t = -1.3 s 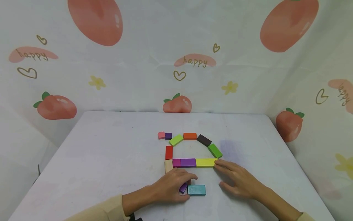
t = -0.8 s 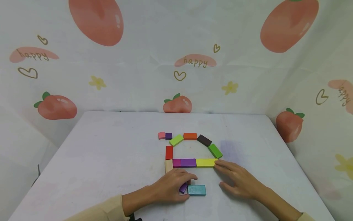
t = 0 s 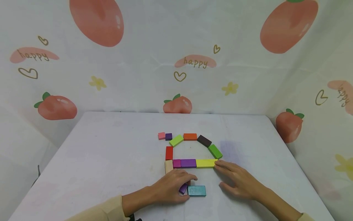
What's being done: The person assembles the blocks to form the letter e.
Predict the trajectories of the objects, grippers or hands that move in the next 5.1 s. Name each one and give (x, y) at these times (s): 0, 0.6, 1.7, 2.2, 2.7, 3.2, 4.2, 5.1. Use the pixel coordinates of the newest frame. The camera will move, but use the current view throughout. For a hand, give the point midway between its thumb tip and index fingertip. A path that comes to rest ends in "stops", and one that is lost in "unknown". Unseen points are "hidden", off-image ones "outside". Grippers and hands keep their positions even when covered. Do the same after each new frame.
small pink square block: (162, 136) (162, 136) (162, 136) (161, 134) (177, 142) (199, 167) (213, 189) (211, 190)
left hand: (193, 191) (193, 187) (159, 132) (158, 132) (174, 140) (197, 164) (213, 188) (212, 190)

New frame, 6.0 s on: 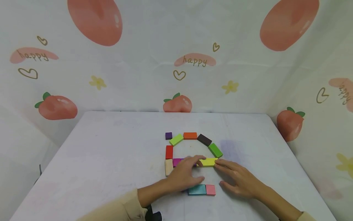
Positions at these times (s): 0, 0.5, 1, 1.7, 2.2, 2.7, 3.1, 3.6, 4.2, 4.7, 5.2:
small dark purple square block: (169, 136) (169, 136) (169, 136) (168, 135) (179, 139) (206, 166) (218, 188) (221, 192) (221, 190) stops
left hand: (204, 168) (172, 130) (164, 131) (163, 131) (175, 137) (204, 163) (216, 184) (221, 189) stops

